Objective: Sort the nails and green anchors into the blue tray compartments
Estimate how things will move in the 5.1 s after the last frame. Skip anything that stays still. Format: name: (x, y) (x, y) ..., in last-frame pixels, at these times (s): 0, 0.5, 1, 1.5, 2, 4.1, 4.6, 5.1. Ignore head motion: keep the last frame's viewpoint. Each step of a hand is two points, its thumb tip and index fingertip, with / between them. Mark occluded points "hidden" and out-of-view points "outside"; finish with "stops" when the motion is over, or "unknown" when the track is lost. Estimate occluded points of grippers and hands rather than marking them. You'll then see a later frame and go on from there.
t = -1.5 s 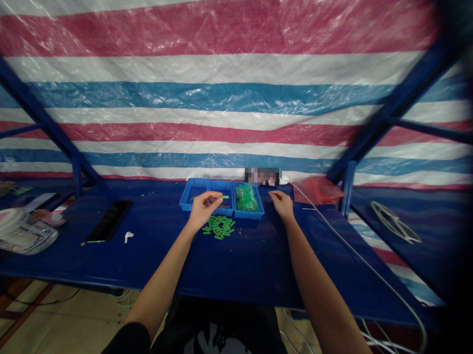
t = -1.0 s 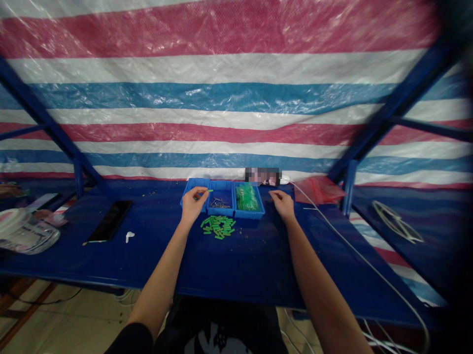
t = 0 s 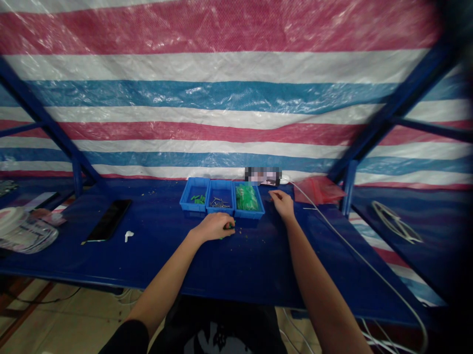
green plastic anchor: hidden hidden (230, 219) (227, 207) (220, 193) hidden hidden hidden
left hand: (234, 231)/(233, 228) (237, 233)/(236, 231) (237, 224)/(239, 221) (231, 207)/(230, 206) (218, 195)/(216, 193) (235, 230)/(234, 229) stops

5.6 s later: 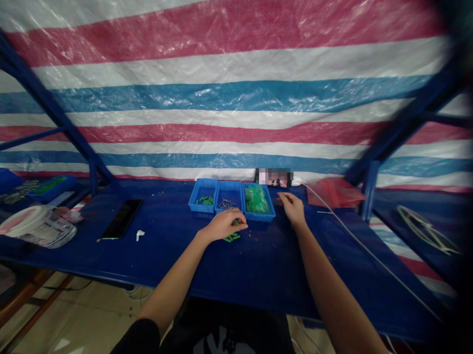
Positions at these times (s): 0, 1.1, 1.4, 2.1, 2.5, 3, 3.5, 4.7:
green plastic anchor: (236, 222) (215, 190) hidden hidden hidden hidden hidden hidden
green plastic anchor: hidden hidden hidden hidden hidden (242, 225) (244, 216) (224, 191)
left hand: (248, 226)/(245, 226) (213, 188)/(213, 189) (205, 185)/(204, 186) (243, 235)/(242, 232) (242, 238)/(240, 234) (242, 239)/(240, 237) (244, 216)/(242, 216) (221, 192)/(219, 192)

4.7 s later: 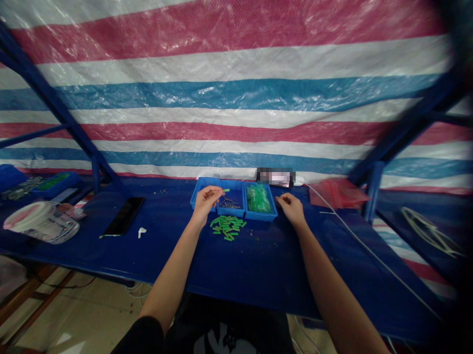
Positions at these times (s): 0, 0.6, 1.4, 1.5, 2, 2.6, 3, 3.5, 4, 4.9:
pile of green anchors: (228, 227) (228, 227) (232, 228) (232, 227) (236, 227) (246, 227) (248, 226) (242, 227) stops
left hand: (223, 191)/(222, 190) (224, 195)/(222, 192) (226, 234)/(228, 224) (229, 237)/(225, 219) (243, 248)/(239, 223) (254, 245)/(256, 229) (258, 237)/(255, 227) (230, 229)/(231, 225) (228, 236)/(228, 231) (238, 206)/(237, 207)

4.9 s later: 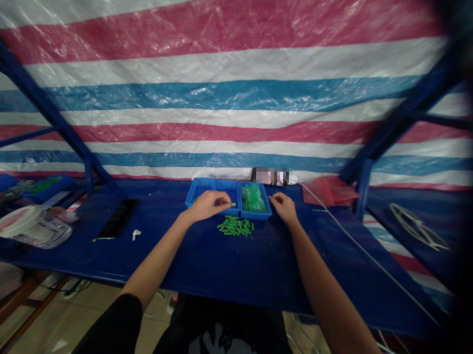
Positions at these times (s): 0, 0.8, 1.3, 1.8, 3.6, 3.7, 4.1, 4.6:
green plastic anchor: (233, 205) (233, 186) (207, 188) hidden hidden hidden hidden hidden
left hand: (231, 206)/(230, 207) (230, 187)/(230, 186) (206, 189)/(207, 188) (215, 213)/(216, 199) (237, 223)/(240, 226) (236, 222)/(240, 225) (239, 221)/(240, 222) (228, 192)/(228, 194)
right hand: (269, 196)/(272, 201) (269, 197)/(272, 201) (269, 196)/(272, 201) (264, 211)/(262, 194) unknown

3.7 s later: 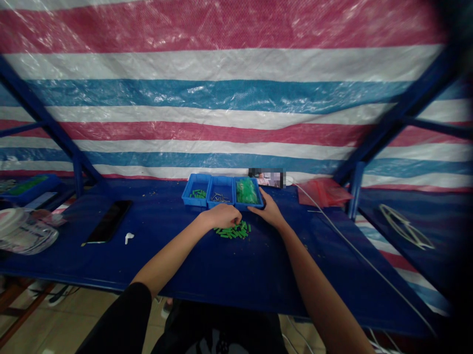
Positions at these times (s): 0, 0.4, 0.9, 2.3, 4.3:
left hand: (233, 224)/(237, 226) (236, 223)/(237, 224) (226, 194)/(226, 195) (246, 240)/(248, 225) (209, 196)/(207, 194)

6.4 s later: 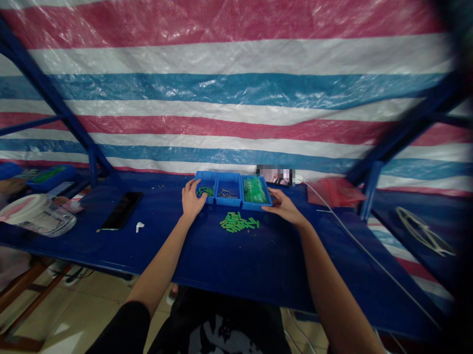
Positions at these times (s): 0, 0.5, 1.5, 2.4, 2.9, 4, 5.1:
left hand: (203, 193)/(200, 180) (203, 193)/(201, 180) (256, 230)/(263, 224) (246, 221)/(250, 217) (229, 199)/(228, 186) (229, 203)/(232, 197) (247, 228)/(245, 219)

